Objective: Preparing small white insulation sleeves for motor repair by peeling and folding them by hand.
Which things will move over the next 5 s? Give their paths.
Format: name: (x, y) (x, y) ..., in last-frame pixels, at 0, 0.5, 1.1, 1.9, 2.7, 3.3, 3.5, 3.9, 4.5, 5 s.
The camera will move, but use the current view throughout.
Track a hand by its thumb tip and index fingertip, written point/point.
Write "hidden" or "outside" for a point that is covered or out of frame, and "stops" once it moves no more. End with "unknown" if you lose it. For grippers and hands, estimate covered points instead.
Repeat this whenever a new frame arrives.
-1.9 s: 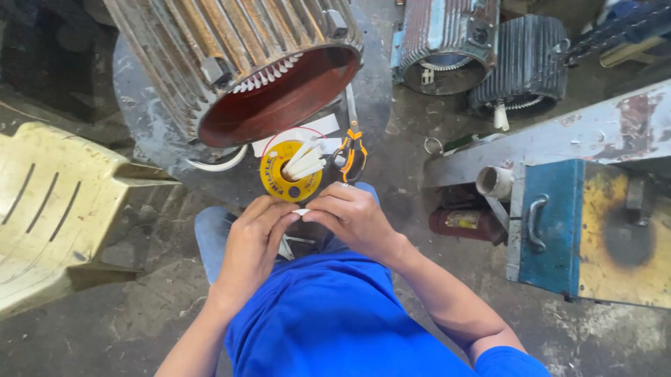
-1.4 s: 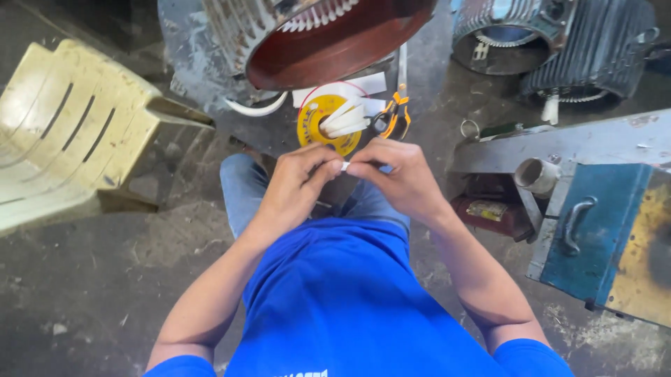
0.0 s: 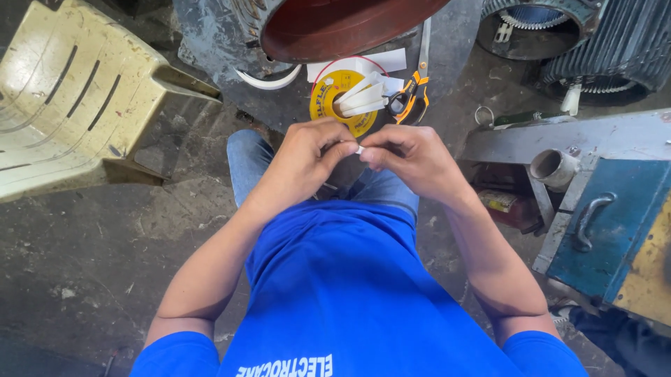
folded white insulation paper strip: (360, 150) (357, 155) (355, 158) (358, 160) (358, 162) (355, 158) (357, 158) (365, 159) (387, 141) (379, 160)
left hand: (355, 143)/(357, 153) (350, 148)/(351, 158) (350, 151)/(350, 161) (348, 156)/(352, 169) (349, 162)/(355, 165) (355, 159)/(358, 160) (350, 158)/(354, 163) (360, 161)/(360, 161) (372, 155)/(376, 153) (372, 161)/(371, 164)
right hand: (363, 155)/(360, 153) (365, 154)/(363, 153) (360, 155)/(360, 155) (363, 160)/(359, 157) (369, 165)/(367, 156) (357, 160)/(361, 156) (363, 160)/(360, 153) (371, 159)/(373, 164) (393, 140)/(392, 144) (384, 154)/(385, 160)

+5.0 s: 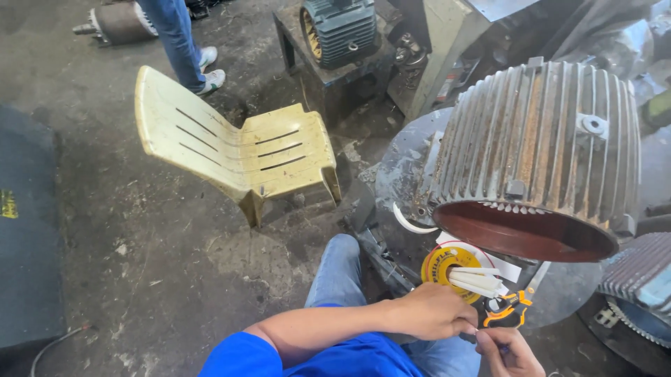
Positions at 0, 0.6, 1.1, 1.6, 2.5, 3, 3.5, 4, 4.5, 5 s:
folded white insulation paper strip: (475, 332) (465, 335) (473, 326) (471, 323) (458, 321) (454, 326) (464, 323) stops
left hand: (473, 328)/(466, 330) (460, 329)/(454, 332) (472, 324)/(467, 324) (469, 321)/(466, 323) (454, 319)/(452, 322) (448, 323)/(444, 328) (460, 322)/(450, 324) (466, 322)/(462, 324) (462, 320)/(457, 324) (461, 321)/(455, 323)
right hand: (480, 331)/(478, 337) (469, 334)/(467, 342) (478, 330)/(475, 332) (475, 327)/(473, 328) (464, 325)/(462, 321) (460, 327)/(456, 326) (467, 327)/(468, 330) (470, 327)/(469, 325) stops

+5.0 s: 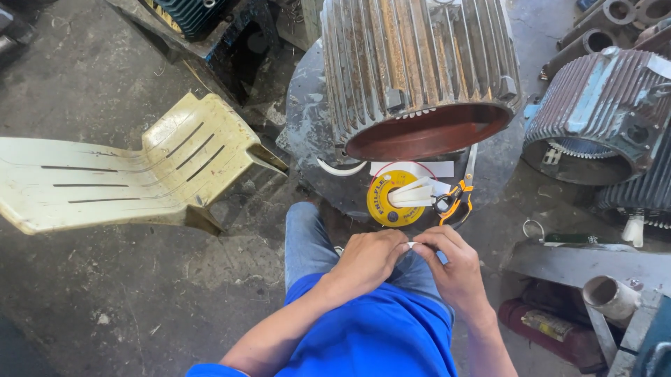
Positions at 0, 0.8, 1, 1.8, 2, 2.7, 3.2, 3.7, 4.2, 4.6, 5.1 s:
folded white insulation paper strip: (411, 244) (407, 250) (417, 238) (421, 234) (420, 234) (421, 218) (415, 202) (422, 218) (414, 208) (416, 214) (418, 214)
left hand: (407, 245)/(406, 247) (402, 248)/(403, 256) (407, 236)/(411, 242) (415, 237)/(419, 240) (415, 236)/(419, 240) (413, 229)/(417, 232) (406, 202)/(410, 199) (410, 216)/(417, 206) (406, 213)/(413, 206) (408, 216)/(416, 215) (411, 220)/(421, 203)
right hand: (415, 245)/(414, 242) (408, 248)/(406, 249) (422, 242)/(421, 233) (423, 235)/(416, 227) (422, 233)/(416, 232) (423, 225)/(418, 210) (416, 210)/(411, 204) (414, 219)/(411, 206) (422, 214)/(420, 205) (421, 214)/(417, 211) (420, 217)/(422, 207)

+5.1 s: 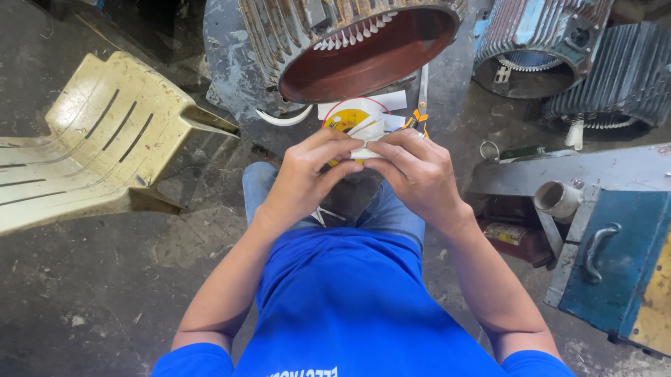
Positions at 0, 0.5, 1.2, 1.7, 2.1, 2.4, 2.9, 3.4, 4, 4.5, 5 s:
folded white insulation paper strip: (365, 154) (360, 160) (366, 171) (363, 172) (359, 171) (364, 161) (369, 161) (366, 155) (365, 165) (362, 170) (361, 175)
left hand: (359, 162)/(365, 141) (352, 165)/(358, 151) (357, 170)/(360, 170) (354, 175)/(356, 170) (353, 171)/(352, 173) (356, 171)/(357, 155) (367, 167)/(365, 158) (359, 163)/(363, 164) (359, 167)/(363, 170) (367, 176)/(370, 160) (353, 177)/(354, 172)
right hand: (368, 157)/(368, 146) (378, 163)/(377, 153) (366, 171)/(364, 163) (368, 176)/(362, 166) (363, 170)/(363, 170) (369, 162)/(368, 153) (376, 163)/(370, 159) (374, 159)/(368, 157) (371, 165)/(366, 161) (372, 173)/(371, 163) (369, 180)/(366, 168)

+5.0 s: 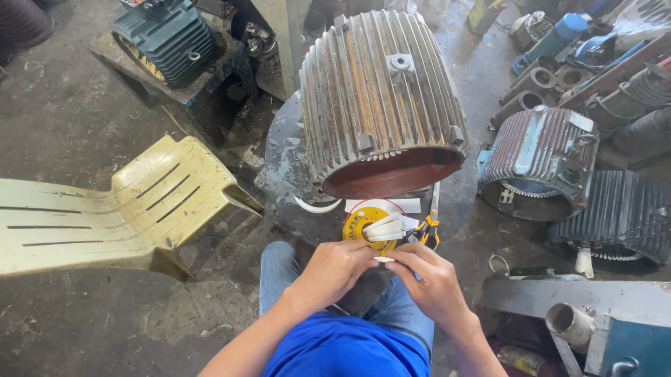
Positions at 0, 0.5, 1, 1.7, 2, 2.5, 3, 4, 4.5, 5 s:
folded white insulation paper strip: (383, 260) (384, 267) (389, 263) (393, 260) (390, 258) (388, 251) (380, 254) (438, 207) (388, 228) (387, 225)
left hand: (376, 261)/(377, 257) (383, 267)/(377, 269) (380, 267)/(375, 259) (381, 260)/(381, 257) (383, 260)/(383, 256) (376, 249)/(377, 248) (379, 255)/(383, 248) (343, 276)/(344, 267) (337, 260)/(335, 254) (367, 238)/(367, 227)
right hand: (389, 265)/(388, 254) (389, 270)/(391, 264) (399, 269)/(401, 256) (396, 263)/(395, 253) (399, 258)/(398, 254) (402, 252)/(400, 245) (393, 256)/(391, 251) (435, 208)/(440, 206) (389, 227)/(399, 230) (409, 229)/(419, 226)

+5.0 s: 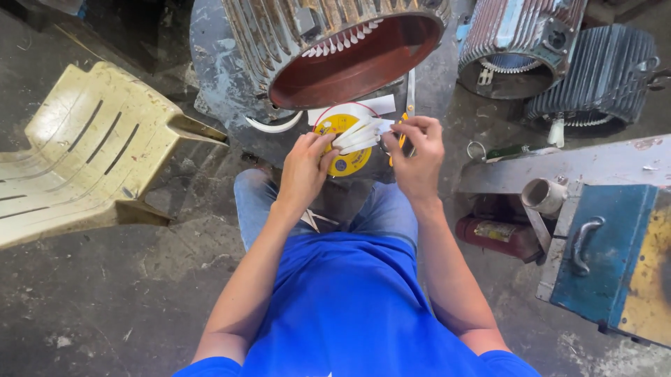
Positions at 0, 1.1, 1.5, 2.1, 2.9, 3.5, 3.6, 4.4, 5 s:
white insulation paper strip: hidden (293, 121) (333, 165) (351, 180) (351, 180) (358, 179) (358, 176) (364, 170) (362, 167)
left hand: (337, 151)/(335, 138) (288, 126)/(281, 126) (342, 180)/(340, 179) (339, 179)/(342, 175) (352, 186)/(355, 169) (351, 178)/(356, 177) (353, 174)/(358, 174) (360, 169)/(365, 170) (359, 169)/(366, 162)
right hand: (383, 132)/(393, 127) (396, 163)/(419, 130) (345, 183)/(342, 170) (361, 178)/(355, 176) (354, 185)/(353, 176) (357, 183)/(354, 176) (359, 178)/(355, 174) (363, 171)/(361, 173) (371, 168)/(365, 164)

